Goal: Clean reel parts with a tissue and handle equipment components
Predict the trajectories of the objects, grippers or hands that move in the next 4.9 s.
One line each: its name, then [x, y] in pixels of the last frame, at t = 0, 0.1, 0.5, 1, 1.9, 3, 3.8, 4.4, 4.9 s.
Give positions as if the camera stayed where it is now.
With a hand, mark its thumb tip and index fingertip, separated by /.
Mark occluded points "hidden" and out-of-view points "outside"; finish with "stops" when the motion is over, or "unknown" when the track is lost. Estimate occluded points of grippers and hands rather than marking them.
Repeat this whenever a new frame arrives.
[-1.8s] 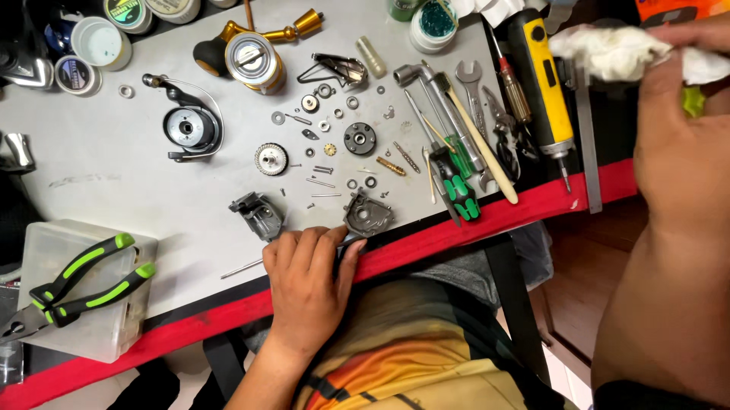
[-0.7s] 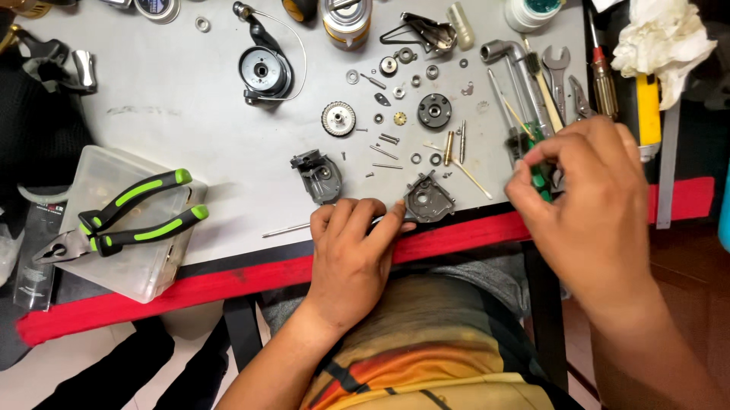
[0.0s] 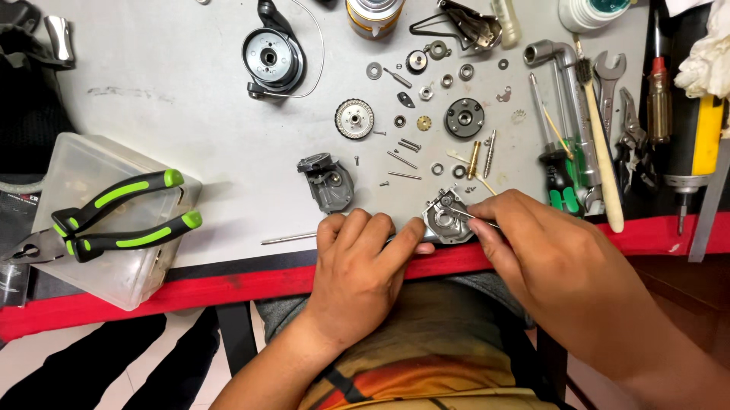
metal tweezers: [472, 216] [468, 216] [466, 214] [463, 213] [462, 213] [469, 212] [488, 211] [464, 210] [502, 223]
right hand: [478, 235]/[480, 226] [474, 232]/[478, 231] [469, 230]/[482, 234] [468, 231]/[477, 234] [468, 230]/[476, 234] [472, 229]/[476, 226] [490, 227]/[483, 208] [466, 231]/[462, 216] [502, 244]/[499, 222]

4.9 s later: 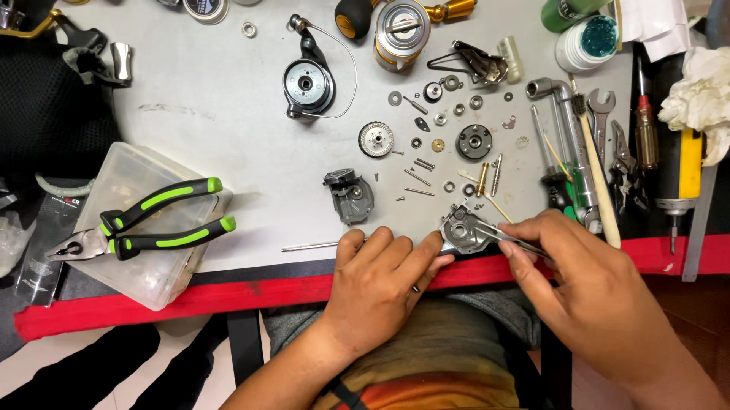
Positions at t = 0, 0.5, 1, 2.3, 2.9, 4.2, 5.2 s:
crumpled white tissue: [697, 100] [697, 100] [697, 100] [697, 100] [697, 100] [590, 262] [531, 265]
metal tweezers: [508, 238] [509, 234] [544, 199] [528, 200] stops
gray reel body with mounting foot: [464, 230] [467, 231] [470, 229] [492, 255] [491, 268] [555, 244] [492, 277]
left hand: [450, 254]/[436, 240] [452, 256]/[439, 239] [455, 267]/[440, 237] [457, 269]/[460, 257] [488, 300]/[478, 227] [550, 209]/[559, 227] [508, 247]/[475, 272]
right hand: [509, 256]/[505, 236] [515, 252]/[517, 235] [561, 221]/[558, 197] [511, 264]/[517, 250] [504, 279]/[512, 269] [611, 264]/[614, 251] outside/[555, 294]

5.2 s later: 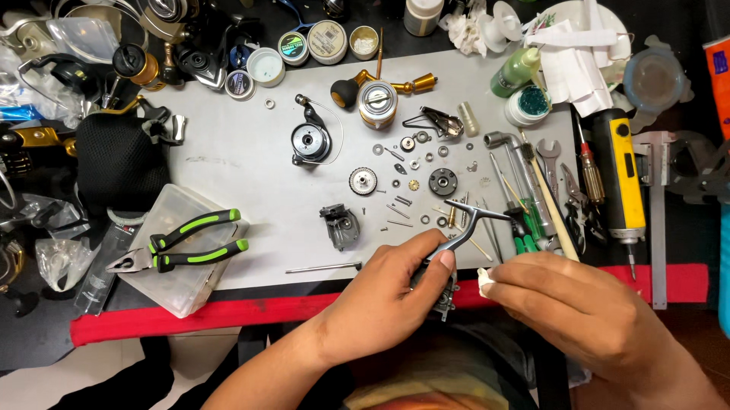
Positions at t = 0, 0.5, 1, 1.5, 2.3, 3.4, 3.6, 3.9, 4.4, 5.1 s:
crumpled white tissue: [488, 281] [517, 303] [500, 315] [512, 311] [499, 314] [505, 311] [515, 306] [511, 311] [534, 297] [587, 178]
gray reel body with mounting foot: [440, 282] [448, 288] [445, 298] [463, 295] [456, 287] [455, 283] [448, 283] [450, 281] [427, 276] [450, 267]
left hand: [452, 258]/[428, 279] [453, 257]/[455, 278] [458, 273]/[447, 291] [466, 259]/[473, 281] [452, 254]/[463, 273] [449, 260]/[458, 269] [443, 250]/[457, 266] [447, 244]/[461, 262] [416, 247]/[433, 257] [454, 280]/[445, 271]
right hand: [541, 375]/[488, 295] [497, 307]/[496, 286] [476, 306]/[478, 301] [497, 300]/[499, 292] [489, 309]/[493, 301] [488, 294]/[497, 294] [504, 286]/[509, 286] [498, 295]/[504, 293] [529, 278]/[535, 276] [527, 251]/[529, 233]

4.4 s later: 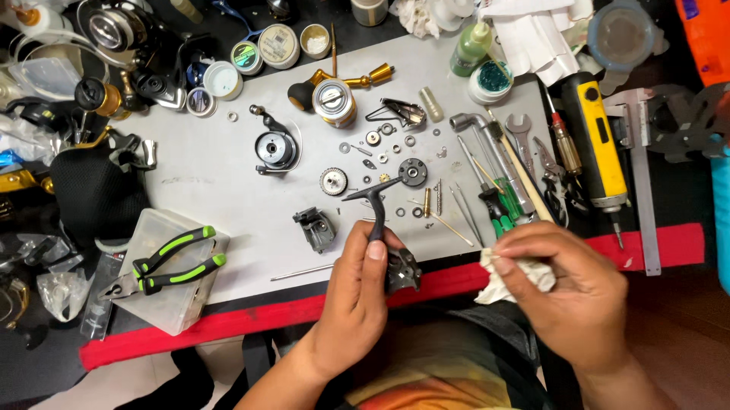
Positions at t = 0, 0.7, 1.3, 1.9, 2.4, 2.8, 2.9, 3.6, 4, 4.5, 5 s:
crumpled white tissue: [513, 277] [560, 150] stops
gray reel body with mounting foot: [399, 269] [429, 256] [394, 251] stops
round dark clutch disc: [413, 172] [413, 172] [413, 172] [413, 172] [414, 169] [419, 185] [418, 185] [417, 189] [422, 179] [420, 177] [415, 179]
left hand: [373, 244]/[397, 251] [428, 270]/[418, 261] [303, 281]/[319, 249] [289, 175]/[323, 140] [268, 140]/[303, 120] [373, 173]/[388, 157] [378, 178]/[398, 159] [377, 184]/[394, 175] [378, 189]/[388, 169] [384, 200]/[386, 167] [379, 185]/[395, 165]
right hand: [496, 261]/[502, 259] [494, 233]/[493, 214] [419, 264]/[424, 248] [464, 191]/[461, 172] [393, 187]/[396, 150] [393, 195]/[402, 150] [389, 195]/[399, 154] [380, 204]/[383, 170] [382, 196]/[387, 156] [389, 191]/[387, 155] [380, 193]/[384, 157]

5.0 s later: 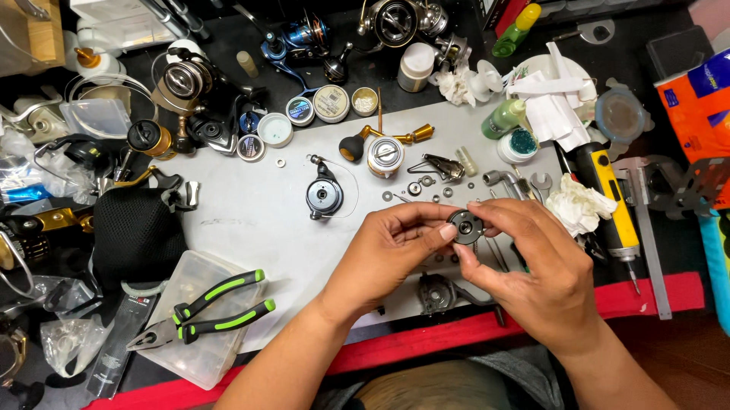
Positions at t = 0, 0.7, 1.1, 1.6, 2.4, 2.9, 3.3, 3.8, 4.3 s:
left hand: [452, 232]/[461, 214] [450, 232]/[457, 215] [448, 228]/[460, 215] [388, 184]/[410, 185] [349, 200]/[378, 189] [358, 369]/[380, 326] outside/[305, 387] outside outside
right hand: [460, 239]/[474, 209] [462, 238]/[474, 207] [468, 239]/[481, 204] [450, 238]/[452, 197] [569, 293]/[569, 277] [558, 310]/[553, 285] [567, 337]/[557, 316] [501, 369]/[508, 363] [501, 377]/[501, 377]

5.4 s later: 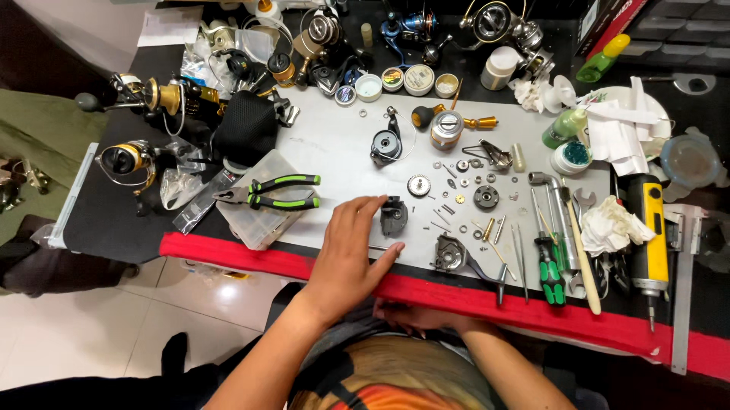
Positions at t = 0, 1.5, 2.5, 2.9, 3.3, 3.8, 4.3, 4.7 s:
crumpled white tissue: [613, 225] [613, 225] [613, 225] [615, 226] [543, 164] [508, 147] [508, 135] [515, 129]
gray reel side cover: [394, 216] [485, 141] [480, 172] [485, 167] [483, 158] [486, 163] [492, 149] [493, 147]
left hand: [399, 244]/[385, 198] [502, 150]/[486, 90] [500, 179]/[484, 126] [502, 177]/[484, 125] [496, 171]/[480, 112] [494, 160]/[490, 112] [492, 144]/[488, 103] [488, 144]/[495, 116]
right hand: [377, 312]/[384, 319] [532, 108]/[532, 108] [695, 153]/[695, 145] [616, 227]/[627, 224] [534, 149]/[543, 131] [490, 147]/[499, 125] [503, 131]/[508, 121] [506, 133]/[502, 126]

